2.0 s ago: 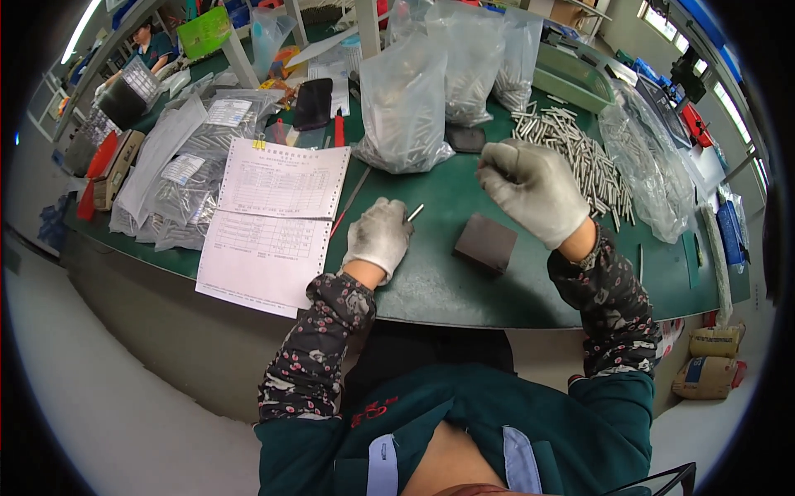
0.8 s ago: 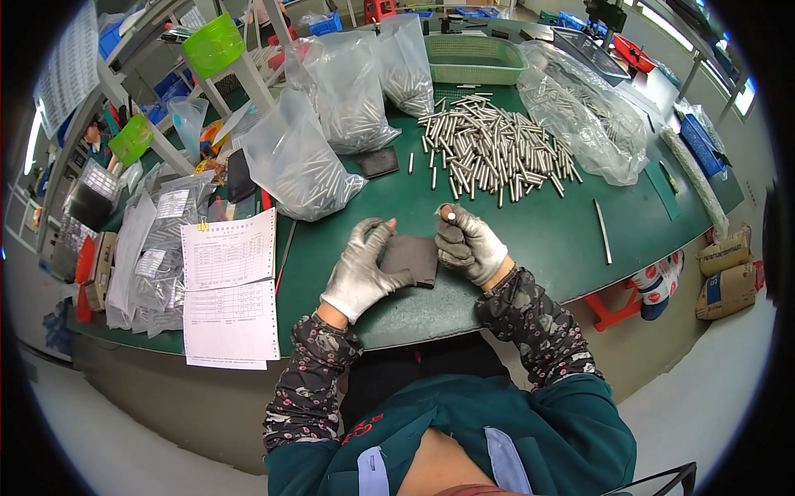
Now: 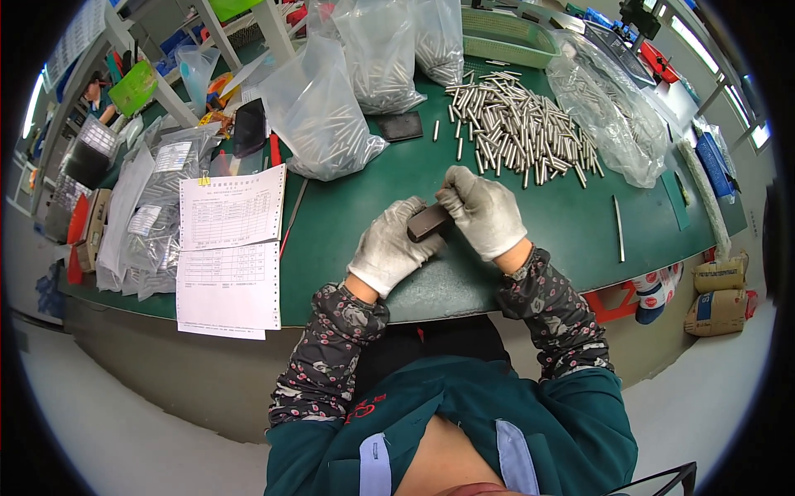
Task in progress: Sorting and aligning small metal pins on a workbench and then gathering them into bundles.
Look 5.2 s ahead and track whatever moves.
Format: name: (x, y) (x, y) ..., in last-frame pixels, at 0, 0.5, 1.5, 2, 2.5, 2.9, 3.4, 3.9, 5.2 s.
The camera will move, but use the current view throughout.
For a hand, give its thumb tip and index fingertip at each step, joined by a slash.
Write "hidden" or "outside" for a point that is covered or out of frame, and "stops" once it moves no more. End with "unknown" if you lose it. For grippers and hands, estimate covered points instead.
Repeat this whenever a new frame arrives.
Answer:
dark brown sanding block: (429, 222) (427, 221) (430, 227) (430, 227) (442, 216) (437, 218) (435, 217) (431, 216) (447, 213)
small metal pin: hidden hidden hidden hidden hidden hidden (506, 191) (508, 193) (412, 244)
left hand: (441, 234)/(425, 203) (440, 231)/(426, 210) (440, 235)/(428, 213) (440, 236)/(429, 214) (440, 232)/(429, 212) (439, 236)/(429, 215) (435, 238)/(418, 211) (433, 235)/(416, 212) (401, 276)/(374, 154)
right hand: (440, 191)/(453, 189) (428, 199)/(439, 198) (435, 196)/(445, 193) (423, 204)/(435, 205) (436, 192)/(446, 193) (431, 197)/(442, 197) (513, 171)/(504, 182) (512, 179)/(505, 186) (408, 254)/(409, 230)

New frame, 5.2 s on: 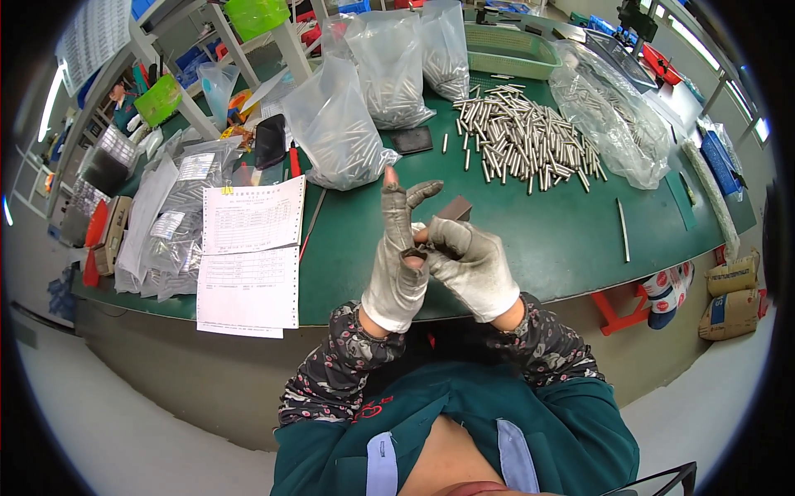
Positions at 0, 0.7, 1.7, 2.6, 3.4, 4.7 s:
dark brown sanding block: (453, 212) (453, 212) (453, 212) (439, 235) (448, 227) (450, 227)
small metal pin: (422, 247) (427, 217) (457, 223) hidden hidden hidden
left hand: (409, 266)/(386, 165) (420, 233)/(416, 208) (442, 240)/(420, 193) (451, 246)/(437, 224) stops
right hand: (419, 256)/(419, 233) (419, 230)/(421, 215) (461, 224)/(460, 211) (445, 211)/(455, 207) (458, 200)/(468, 198) (451, 208)/(462, 209)

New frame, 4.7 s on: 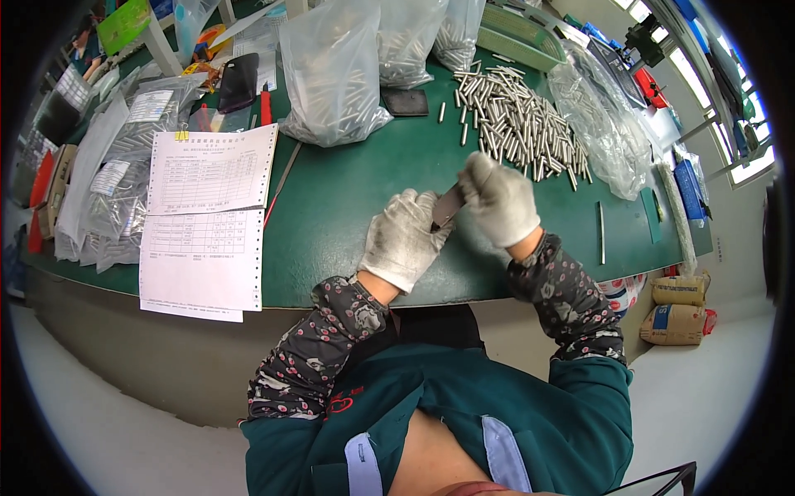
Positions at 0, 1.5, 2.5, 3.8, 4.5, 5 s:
dark brown sanding block: (447, 206) (429, 205) (433, 190) (425, 187) stops
clear plastic bag of pins: (332, 78) (332, 78) (335, 80) (337, 82) (340, 57) (343, 53)
left hand: (442, 228)/(428, 203) (426, 225)/(413, 199) (425, 217)/(406, 182) (282, 90)/(289, 74) (285, 31)/(290, 20) (242, 71)/(274, 19)
right hand: (452, 187)/(464, 190) (509, 192)/(508, 195) (353, 19)/(355, 11) (366, 91)/(361, 75) (385, 39)/(392, 39) (500, 155)/(496, 130)

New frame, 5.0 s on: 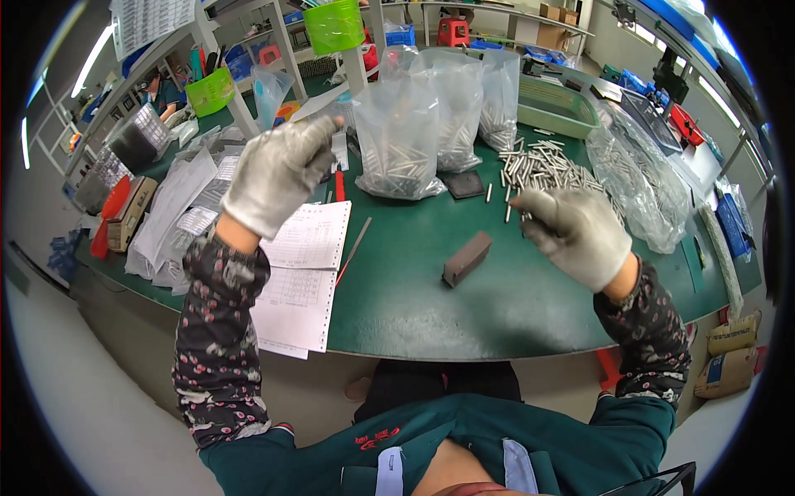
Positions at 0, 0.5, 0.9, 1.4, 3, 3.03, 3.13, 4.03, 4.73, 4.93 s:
dark brown sanding block: (467, 258) (467, 258) (462, 246) (431, 204) stops
bunch of metal pins: hidden hidden hidden (544, 224) (504, 297) (505, 298) (505, 296) (505, 287) (508, 286) (515, 289)
left hand: (320, 159)/(341, 120) (421, 319)/(431, 289) (451, 245)/(438, 206) (492, 232)/(491, 194) (503, 325)/(508, 269) (503, 324)/(508, 269) (503, 319)/(508, 266) (507, 318)/(503, 240) (516, 301)/(497, 262) (513, 304)/(506, 271)
right hand: (524, 228)/(519, 207) (567, 299)/(568, 290) (537, 253)/(549, 227) (506, 247)/(519, 215) (517, 321)/(522, 287) (519, 319)/(523, 287) (522, 313)/(522, 285) (516, 304)/(517, 269) (552, 294)/(543, 284) (545, 303)/(535, 292)

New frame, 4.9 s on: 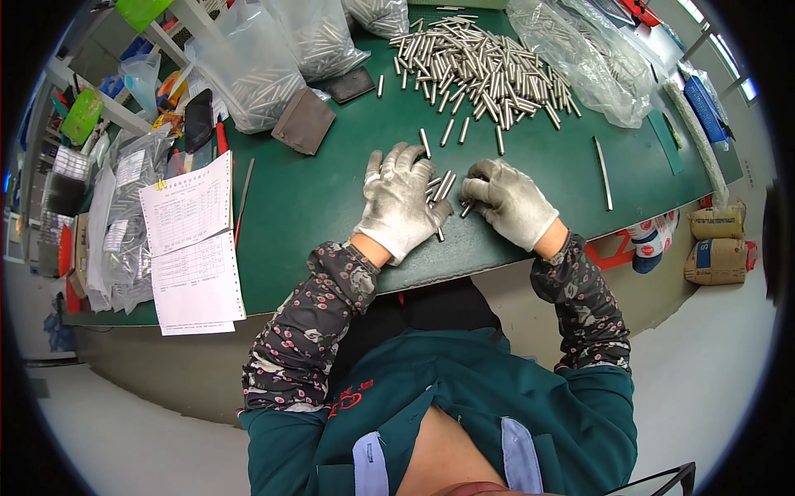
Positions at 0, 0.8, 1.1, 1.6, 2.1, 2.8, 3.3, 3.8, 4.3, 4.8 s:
bunch of metal pins: (440, 191) (439, 211) (437, 221) (437, 205) (413, 209) (416, 216) (428, 223) (423, 224) (411, 225) (388, 226)
left hand: (443, 209)/(425, 171) (425, 222)/(421, 195) (427, 213)/(417, 182) (423, 219)/(405, 200) (391, 234)/(395, 212) (387, 207)/(375, 166) (368, 195)/(375, 170) (352, 229)/(372, 209) (386, 253)/(378, 203) (372, 257)/(365, 203)
right hand: (481, 201)/(465, 190) (476, 228)/(473, 209) (467, 251)/(453, 236) (456, 215)/(470, 193) (432, 245)/(424, 200) (425, 199)/(416, 183) (483, 178)/(478, 174) (467, 217)/(463, 198) (433, 230)/(435, 190) (394, 244)/(399, 227)

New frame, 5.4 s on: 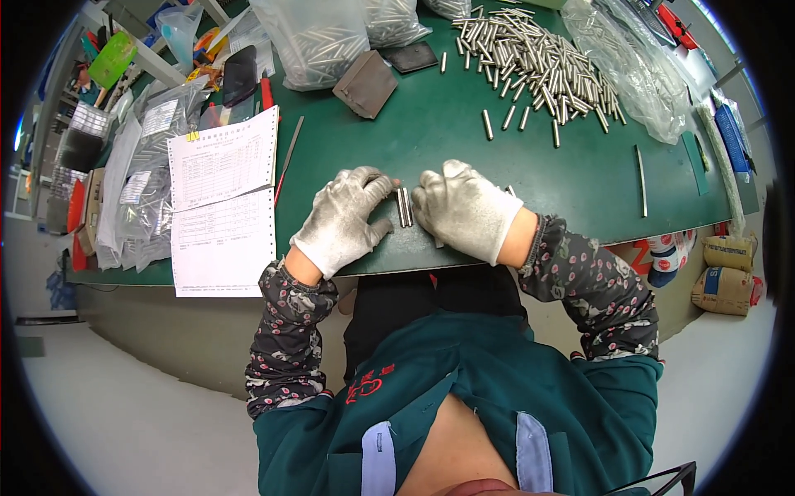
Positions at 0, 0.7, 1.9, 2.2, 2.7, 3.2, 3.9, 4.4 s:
bunch of metal pins: (416, 207) (446, 205) (473, 214) (462, 215) (462, 215) (457, 211) (465, 217) (482, 214)
small metal pin: (487, 124) (487, 124) (487, 124) (487, 124) (476, 119) (414, 214) hidden hidden
pair of small metal pins: (517, 117) (517, 117) (517, 117) (513, 120) (512, 158) (508, 205) hidden hidden
left hand: (384, 227)/(394, 184) (405, 236)/(416, 192) (473, 233)/(494, 162) (459, 143)/(475, 124) (459, 121)/(459, 104) (403, 224)/(395, 197) (454, 244)/(472, 175) (459, 267)/(476, 193)
right hand: (434, 215)/(431, 200) (478, 185)/(484, 178) (504, 201)/(504, 163) (528, 123)/(518, 114) (503, 114)/(509, 107) (506, 213)/(513, 182) (480, 239)/(479, 195) (507, 257)/(504, 193)

